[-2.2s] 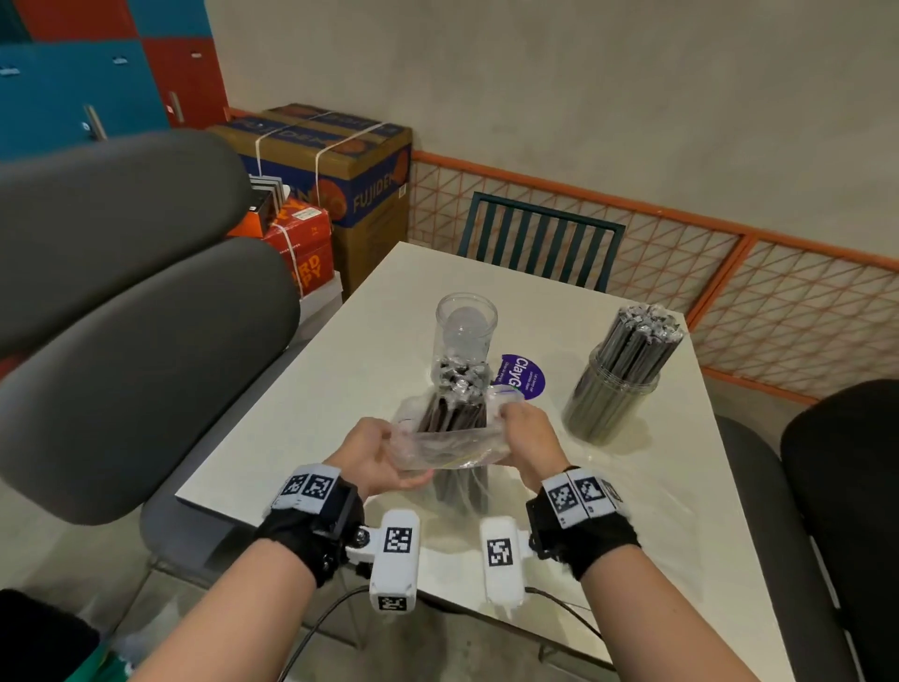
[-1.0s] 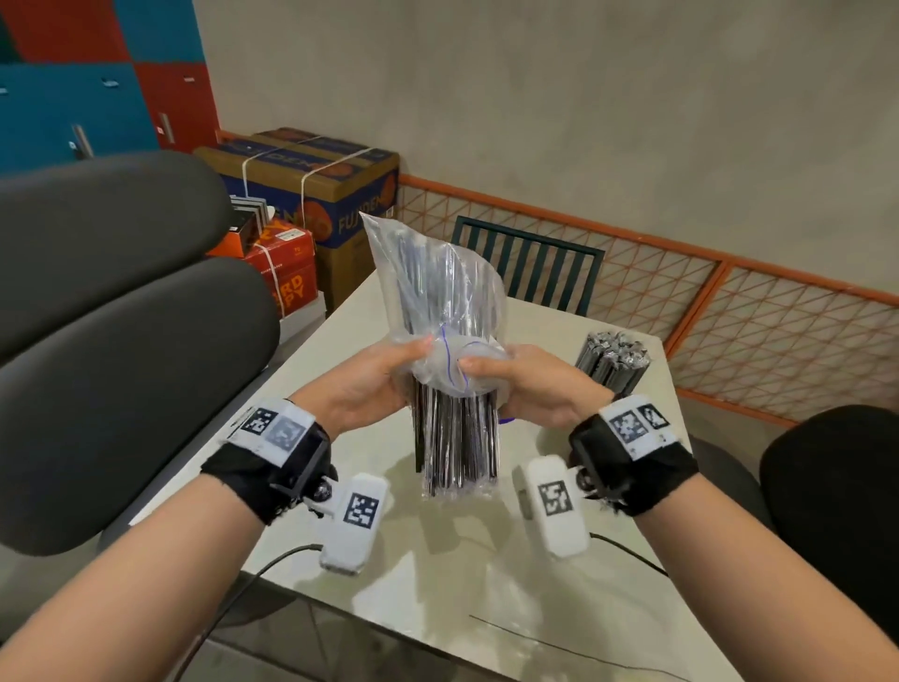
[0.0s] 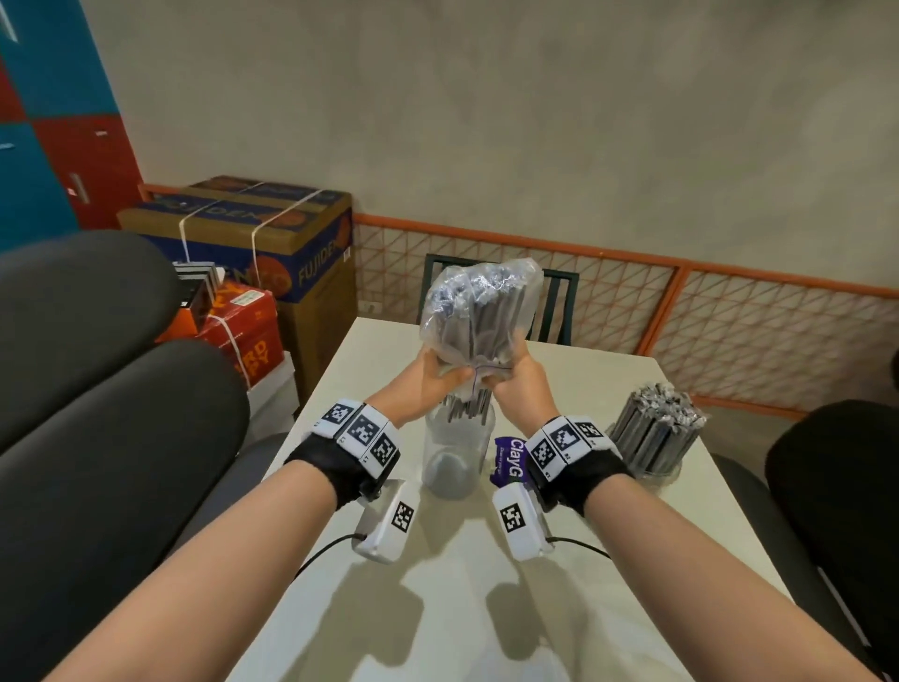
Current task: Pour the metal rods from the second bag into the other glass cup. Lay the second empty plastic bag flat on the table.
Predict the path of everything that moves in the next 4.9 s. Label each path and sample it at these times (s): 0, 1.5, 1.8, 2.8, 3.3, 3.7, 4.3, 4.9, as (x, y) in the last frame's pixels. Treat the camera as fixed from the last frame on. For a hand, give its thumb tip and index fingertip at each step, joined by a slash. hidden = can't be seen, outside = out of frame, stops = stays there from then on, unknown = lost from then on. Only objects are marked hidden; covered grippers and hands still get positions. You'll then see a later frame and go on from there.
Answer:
clear plastic zip bag: (480, 315) (478, 344) (478, 320) (559, 353) (680, 486) (740, 506) (769, 532) (746, 617)
bundle of wrapped metal rods: (475, 345) (466, 423) stops
left hand: (487, 371)/(484, 369) (474, 326)/(452, 297) (463, 301)/(451, 277) (485, 261)/(516, 281) (725, 468)/(680, 365) (652, 577)/(642, 565) (707, 474)/(725, 483) (675, 575)/(676, 596)
right hand: (490, 378)/(494, 323) (496, 354)/(533, 291) (501, 335)/(533, 269) (615, 366)/(617, 360) (715, 377)/(727, 403) (807, 396)/(795, 400) (820, 625)/(792, 557) (855, 671)/(842, 638)

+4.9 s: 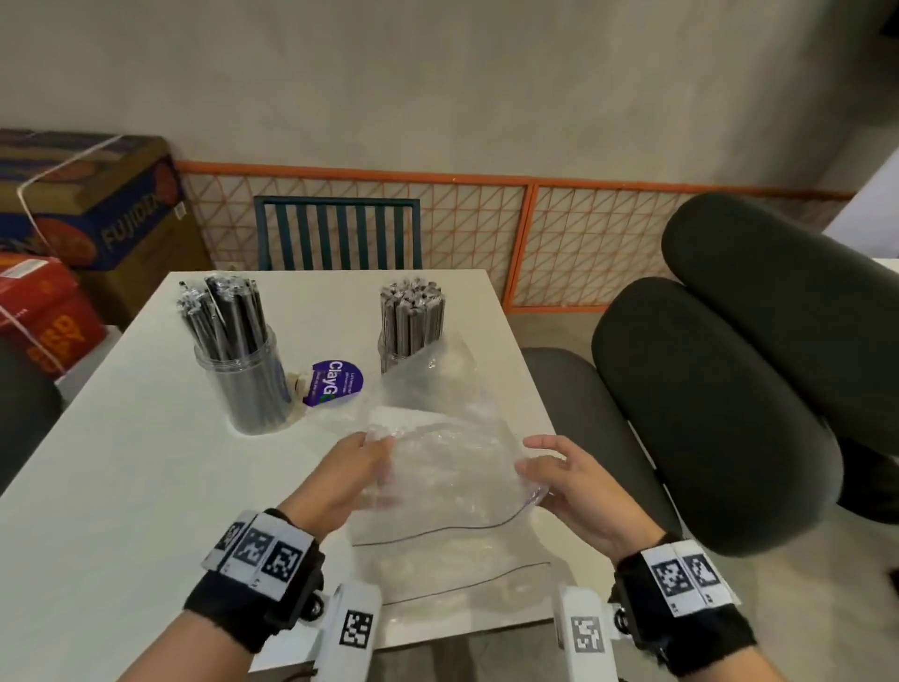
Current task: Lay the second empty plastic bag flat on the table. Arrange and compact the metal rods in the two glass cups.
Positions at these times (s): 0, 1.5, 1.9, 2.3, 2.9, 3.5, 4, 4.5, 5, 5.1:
clear plastic zip bag: (447, 450) (450, 502) (450, 447) (419, 494) (431, 468) (440, 503) (443, 512) (436, 507) stops
left hand: (395, 432)/(393, 449) (392, 513)/(403, 469) (349, 494)/(364, 491) (377, 510)/(359, 484) (314, 551)/(348, 542) (428, 539)/(435, 457) (418, 555)/(423, 477) (386, 344)/(363, 310) (416, 307)/(407, 287) (414, 300)/(408, 275)
right hand: (516, 466)/(519, 447) (509, 511)/(518, 493) (522, 457)/(519, 451) (486, 465)/(506, 429) (473, 370)/(471, 368) (468, 534)/(454, 450) (463, 557)/(462, 479) (414, 343)/(458, 295) (410, 321)/(428, 288) (409, 314)/(428, 276)

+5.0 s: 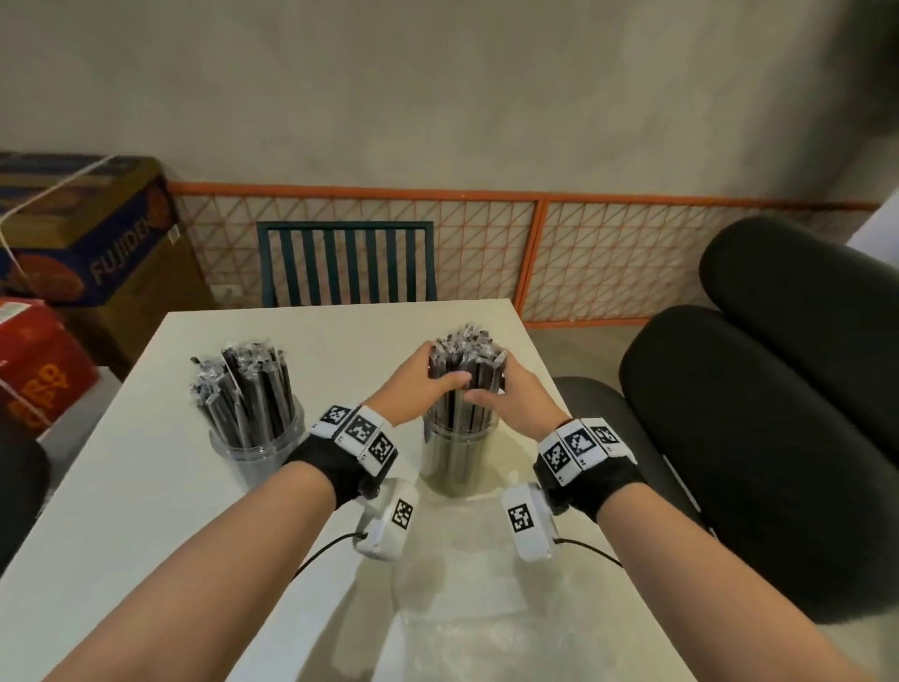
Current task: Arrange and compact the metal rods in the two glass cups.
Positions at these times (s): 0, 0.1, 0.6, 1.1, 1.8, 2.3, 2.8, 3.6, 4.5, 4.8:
left hand: (471, 375)/(455, 346) (472, 371)/(457, 335) (486, 386)/(445, 332) (488, 406)/(432, 335) (488, 404)/(432, 337) (474, 389)/(434, 328) (473, 370)/(450, 321) (472, 391)/(438, 329) (479, 399)/(430, 340) (486, 393)/(446, 336)
right hand: (463, 391)/(479, 348) (464, 385)/(479, 334) (474, 397)/(483, 362) (478, 419)/(496, 356) (475, 432)/(480, 356) (473, 424)/(484, 353) (456, 386)/(465, 334) (471, 406)/(478, 349) (491, 415)/(499, 357) (478, 409)/(474, 360)

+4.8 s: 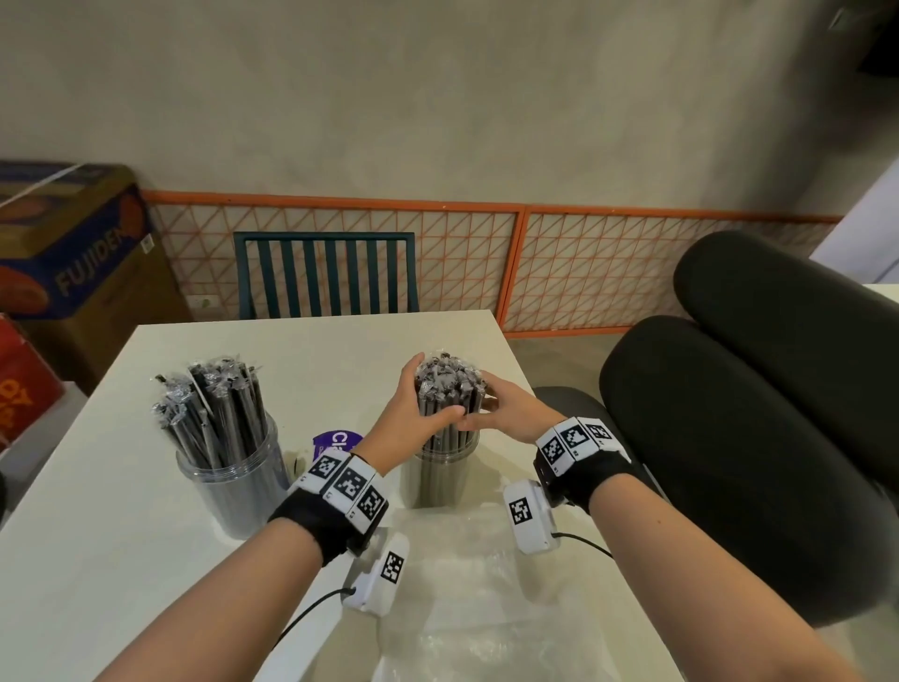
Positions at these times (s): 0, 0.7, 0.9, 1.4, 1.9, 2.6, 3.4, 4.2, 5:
left hand: (463, 408)/(424, 350) (457, 408)/(433, 361) (457, 372)/(430, 337) (460, 420)/(405, 350) (450, 392)/(425, 352) (456, 419)/(422, 362) (455, 431)/(413, 364) (446, 405)/(425, 349) (428, 426)/(392, 382)
right hand: (456, 424)/(452, 374) (469, 410)/(459, 390) (474, 382)/(459, 366) (451, 446)/(460, 377) (444, 410)/(465, 360) (449, 435)/(452, 394) (458, 442)/(464, 384) (453, 408)/(455, 383) (475, 465)/(493, 432)

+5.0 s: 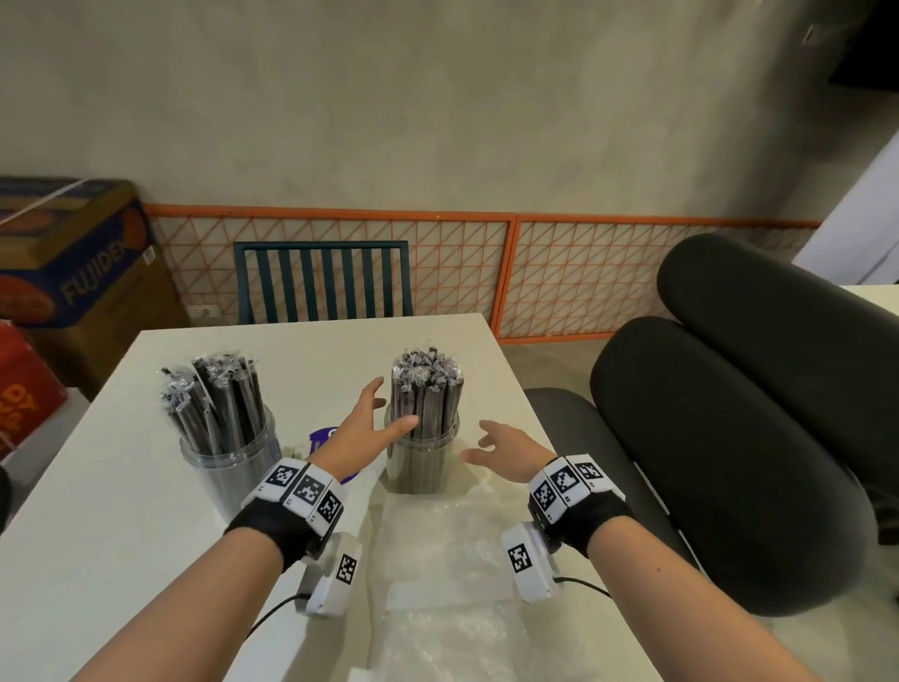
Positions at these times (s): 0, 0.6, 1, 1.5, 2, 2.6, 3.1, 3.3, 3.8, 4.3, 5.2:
left hand: (415, 414)/(382, 376) (277, 514)/(272, 502) (207, 442)/(151, 398) (239, 402)/(194, 349) (212, 431)/(231, 384) (199, 401)/(211, 378) (227, 423)/(225, 383) (209, 388)/(218, 366) (229, 429)/(191, 372) (229, 398)/(222, 371) (245, 415)/(210, 365)
right hand: (460, 452)/(479, 423) (324, 447)/(323, 416) (204, 451)/(275, 371) (201, 431)/(230, 368) (227, 442)/(235, 387) (215, 416)/(219, 379) (213, 442)/(225, 398) (204, 409)/(217, 372) (226, 455)/(243, 384) (217, 425)/(214, 385) (223, 464)/(234, 379)

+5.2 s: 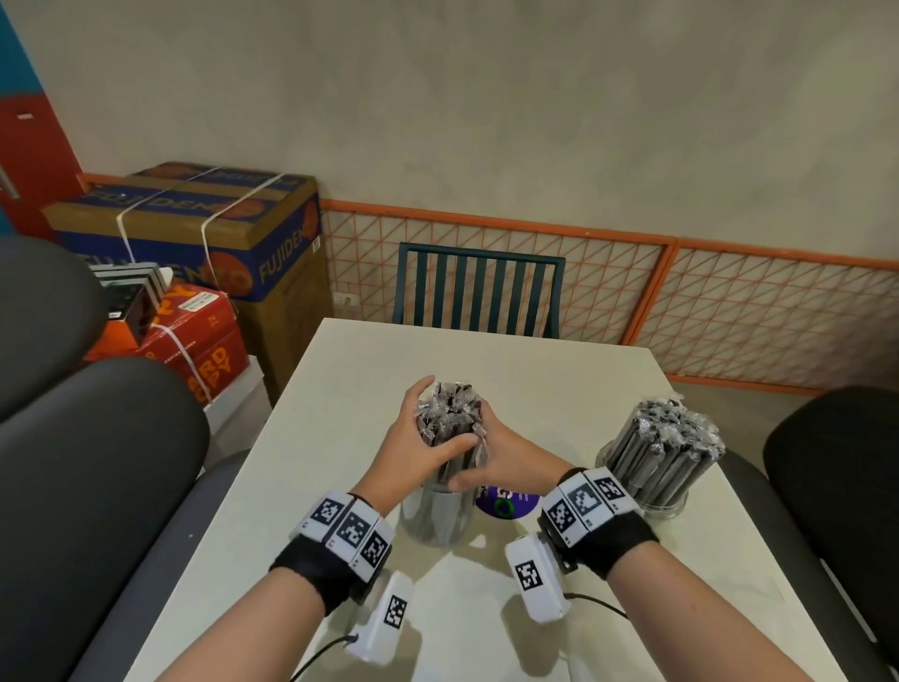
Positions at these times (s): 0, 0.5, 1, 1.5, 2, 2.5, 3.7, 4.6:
bundle of wrapped metal rods: (445, 458) (444, 455) (447, 452) (443, 452) (447, 436) (445, 461) (444, 459) (443, 449)
left hand: (473, 437)/(437, 377) (467, 431)/(415, 384) (477, 438)/(427, 380) (459, 419)/(445, 388) (457, 412)/(452, 384) (466, 473)/(446, 413) (459, 467)/(451, 399) (446, 424)/(454, 401)
right hand: (449, 484)/(455, 395) (452, 457)/(448, 392) (457, 465)/(446, 388) (447, 470)/(449, 387) (449, 426)/(446, 376) (459, 476)/(449, 408) (449, 483)/(456, 408) (456, 431)/(449, 407)

